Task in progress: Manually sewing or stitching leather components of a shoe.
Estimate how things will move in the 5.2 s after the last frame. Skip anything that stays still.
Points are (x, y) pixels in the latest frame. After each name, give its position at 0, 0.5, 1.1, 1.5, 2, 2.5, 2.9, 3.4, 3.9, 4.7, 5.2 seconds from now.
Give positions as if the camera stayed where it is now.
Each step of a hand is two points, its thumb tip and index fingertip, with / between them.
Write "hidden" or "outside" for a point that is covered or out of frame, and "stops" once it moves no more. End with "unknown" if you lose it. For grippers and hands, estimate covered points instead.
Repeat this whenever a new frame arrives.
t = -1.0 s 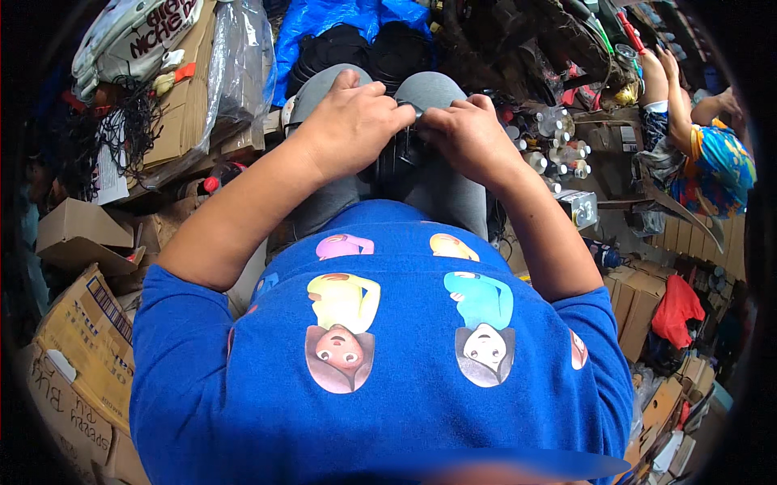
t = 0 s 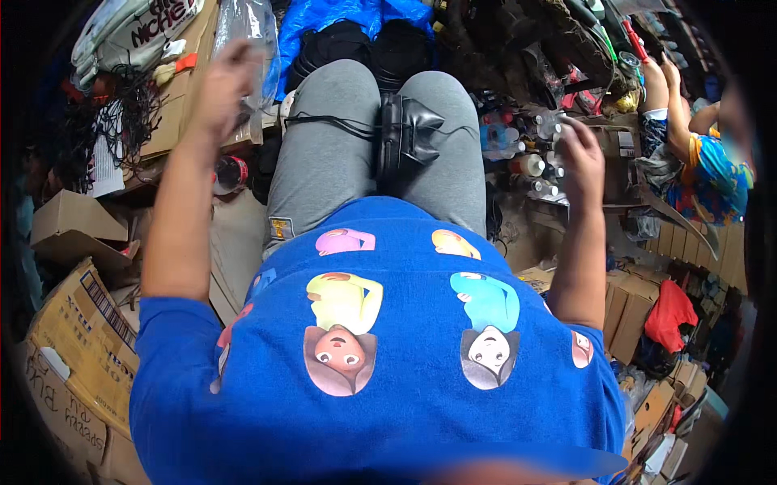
black leather shoe: (408, 136) (411, 137) (409, 138) (407, 140) (407, 137) (407, 137) (406, 139) (409, 138) (407, 135) (407, 135) (414, 155)
metal sewing needle: hidden (434, 122) (426, 126) (422, 125) (417, 124) (418, 124) (406, 124) (395, 122) (280, 102) hidden hidden
metal sewing needle: hidden hidden hidden hidden (399, 119) (405, 123) (421, 121) (435, 123) (492, 124) (457, 122) (434, 121)
black stitching thread: (340, 122) (353, 121) (352, 123) (358, 126) (376, 127) (378, 129) (379, 126) (380, 124) (342, 118) (342, 119) (350, 125)
left hand: (256, 51)/(259, 48) (393, 117)/(405, 90) (395, 120)/(411, 95) (397, 104)/(411, 83) (373, 117)/(388, 109) (374, 127)/(389, 119) (388, 125)/(392, 114) (375, 124)/(368, 119) (275, 104)/(278, 100) (361, 97)/(382, 72) (404, 143)/(418, 116)
right hand: (565, 128)/(559, 119) (447, 134)/(444, 122) (440, 134)/(435, 122) (432, 140)/(428, 127) (458, 140)/(429, 124) (440, 138)/(427, 120) (426, 133)/(423, 116) (446, 130)/(450, 128) (496, 123)/(499, 126) (456, 116)/(442, 96) (438, 148)/(435, 125)

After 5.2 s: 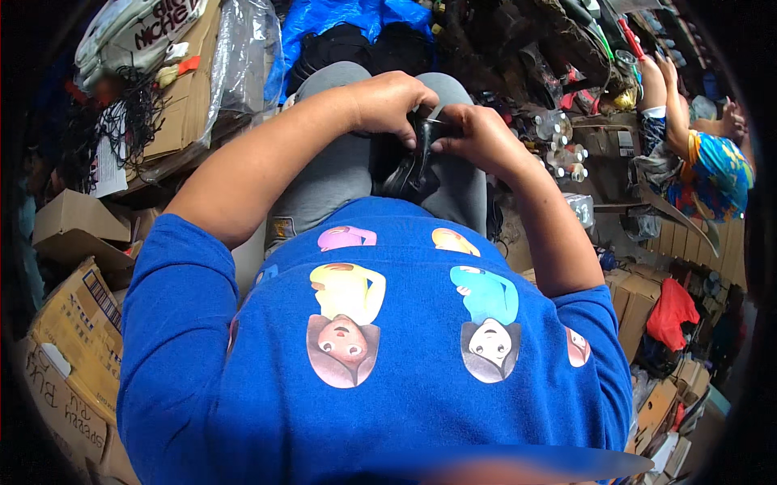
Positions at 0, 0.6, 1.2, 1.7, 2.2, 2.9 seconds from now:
metal sewing needle: (433, 121) (436, 142) (431, 146) hidden hidden (422, 144)
black stitching thread: (350, 126) (360, 134) (358, 134) hidden hidden (369, 140)
left hand: (404, 143)/(418, 117) (408, 143)/(421, 118) (404, 142)/(417, 119) (385, 114)/(406, 96) (375, 139)/(390, 133) (381, 149)/(393, 138)
right hand: (438, 148)/(435, 125) (456, 153)/(451, 143) (450, 157)/(444, 147) (438, 162)/(435, 148) (468, 163)/(433, 145) (431, 160)/(425, 141)

